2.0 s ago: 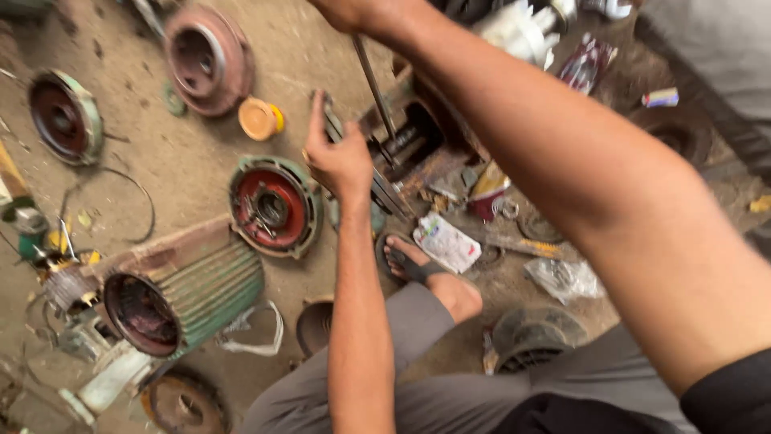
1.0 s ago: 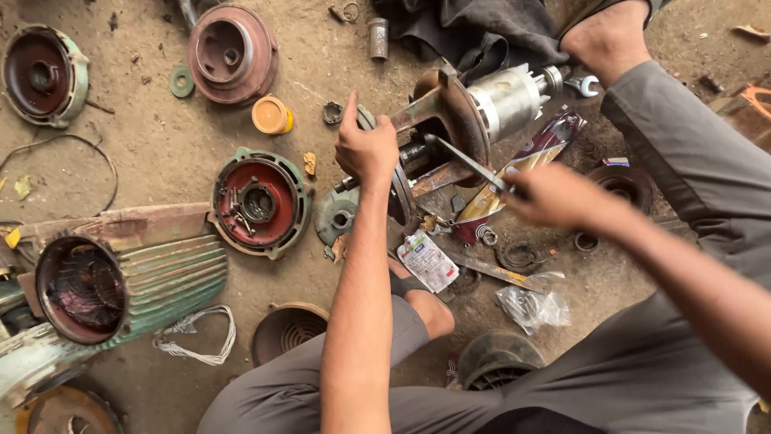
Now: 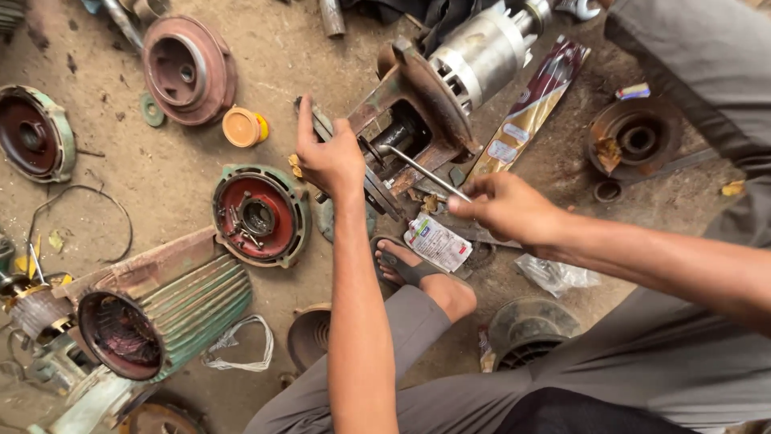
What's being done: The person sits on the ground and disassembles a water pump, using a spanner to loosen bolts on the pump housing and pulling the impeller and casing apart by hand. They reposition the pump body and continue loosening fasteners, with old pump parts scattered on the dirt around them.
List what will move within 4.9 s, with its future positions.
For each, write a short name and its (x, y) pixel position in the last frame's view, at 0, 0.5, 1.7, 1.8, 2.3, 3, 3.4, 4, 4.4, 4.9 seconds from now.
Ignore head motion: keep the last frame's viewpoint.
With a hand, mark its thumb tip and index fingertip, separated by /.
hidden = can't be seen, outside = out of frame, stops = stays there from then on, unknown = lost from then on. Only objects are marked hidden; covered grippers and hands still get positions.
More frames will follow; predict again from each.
long steel ring spanner: (443, 184) (448, 177) (411, 95) (411, 86) (375, 75) (454, 122) (396, 88) (382, 107) (449, 179) (454, 164)
rusty pump body with silver rotor: (417, 116) (419, 114) (415, 115) (411, 114) (409, 124) (428, 105) (419, 114) (415, 118) (422, 103) (422, 105)
left hand: (336, 119)/(301, 94) (339, 115)/(305, 91) (348, 110)/(313, 89) (347, 112)/(310, 91) (345, 114)/(312, 93) (347, 110)/(313, 89) (347, 114)/(315, 92) (343, 109)/(309, 87) (343, 103)/(309, 82) (374, 112)/(377, 108)
right hand: (453, 202)/(466, 207) (459, 198)/(459, 182) (402, 27)/(394, 47) outside/(402, 28) outside/(365, 37) (555, 58)/(512, 127) outside/(403, 33) (395, 19)/(402, 65) (470, 211)/(463, 184) (473, 195)/(479, 186)

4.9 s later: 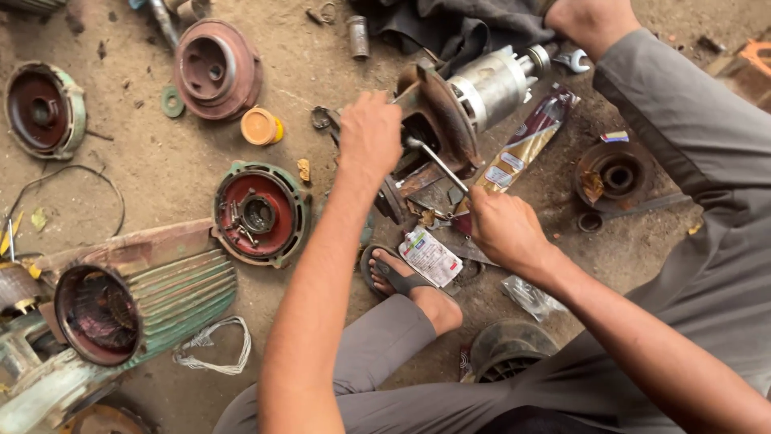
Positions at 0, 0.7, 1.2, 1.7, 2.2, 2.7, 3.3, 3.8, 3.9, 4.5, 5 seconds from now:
long steel ring spanner: (455, 180) (467, 173) (452, 174) (424, 135) (453, 180) (455, 167) (436, 156) (471, 183) (473, 198) (503, 210) (537, 203)
left hand: (387, 126)/(391, 122) (393, 146)/(383, 136) (386, 143)/(384, 141) (370, 113)/(364, 96) (375, 116)/(371, 97) (375, 113)/(373, 95) (369, 118)/(372, 101) (390, 133)/(393, 128) (399, 139)/(399, 143) stops
right hand: (470, 209)/(476, 202) (484, 193)/(477, 180) (471, 192)/(465, 187) (446, 138)/(450, 136) (490, 218)/(466, 180) (483, 193)/(475, 167) (463, 179)/(452, 159) (494, 225)/(489, 192) (500, 237)/(495, 205) (525, 251)/(520, 227) (524, 224)/(529, 212)

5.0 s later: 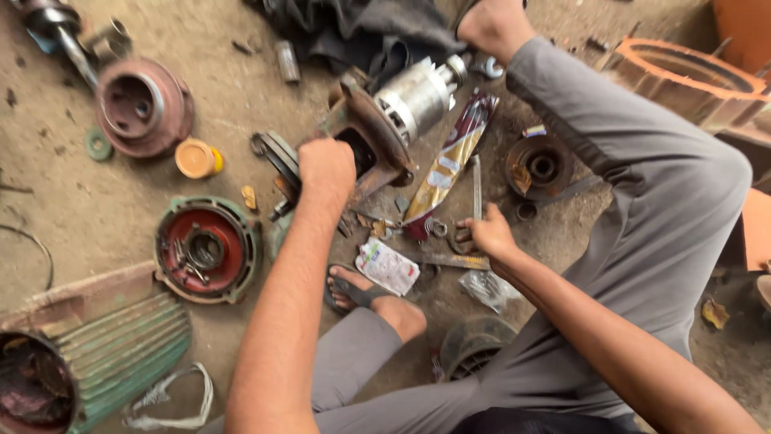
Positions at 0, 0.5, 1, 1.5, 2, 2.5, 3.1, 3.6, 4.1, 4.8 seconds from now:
long steel ring spanner: (477, 200) (466, 196) (453, 192) stops
rusty pump body with silver rotor: (366, 135) (371, 122) (362, 117) (359, 123) (363, 129) (366, 129) (365, 125) (367, 121) (355, 123) (361, 119)
left hand: (338, 158)/(336, 163) (349, 133)/(338, 128) (302, 106)/(285, 99) (293, 126)/(287, 110) (289, 131)/(285, 115) (289, 132)/(285, 117) (299, 122)/(290, 110) (306, 115)/(296, 104) (291, 110)/(282, 102) (295, 112)/(287, 101)
right hand: (468, 221)/(472, 209) (386, 169)/(379, 160) (355, 160)/(349, 152) (352, 174)/(335, 156) (351, 182)/(337, 169) (351, 185)/(337, 168) (350, 171)/(339, 159) (352, 167)/(346, 156) (352, 158)/(341, 151) (353, 167)/(339, 153)

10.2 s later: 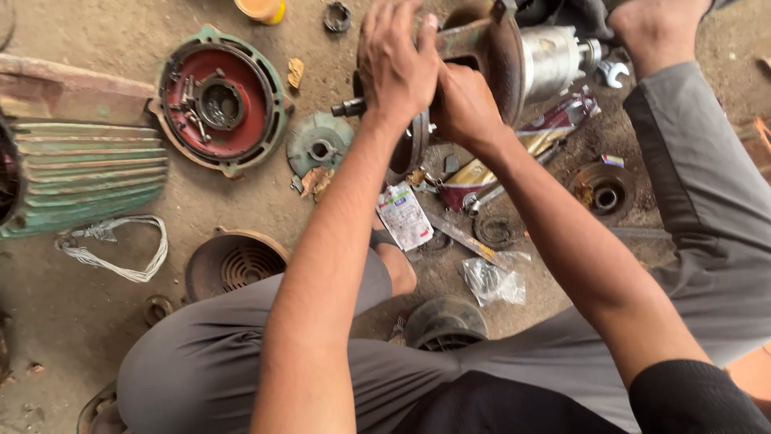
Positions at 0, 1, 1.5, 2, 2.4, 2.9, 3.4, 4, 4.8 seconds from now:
left hand: (429, 18)/(417, 2) (427, 23)/(415, 7) (422, 25)/(411, 10) (420, 29)/(408, 15) (421, 26)/(407, 12) (425, 27)/(411, 12) (425, 27)/(412, 39) stops
right hand: (433, 98)/(428, 79) (434, 102)/(425, 78) (432, 107)/(428, 88) (425, 116)/(421, 97) (426, 112)/(423, 91) (429, 105)/(425, 92) (430, 104)/(427, 91) (433, 102)/(432, 89) (437, 101)/(431, 89)

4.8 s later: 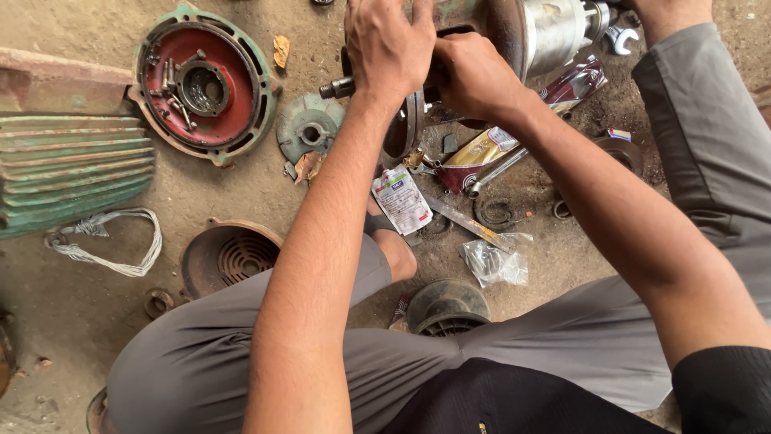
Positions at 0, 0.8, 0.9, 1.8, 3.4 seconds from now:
rusty pump body with silver rotor: (482, 43) (461, 56) (461, 56) (465, 54) (472, 28)
left hand: outside/(406, 1) (377, 25)/outside (366, 66)/(333, 40) (428, 119)/(353, 100) (408, 30)/(327, 12)
right hand: (434, 74)/(427, 61) (521, 128)/(528, 112) (514, 134)/(521, 121) (497, 95)/(503, 90) outside

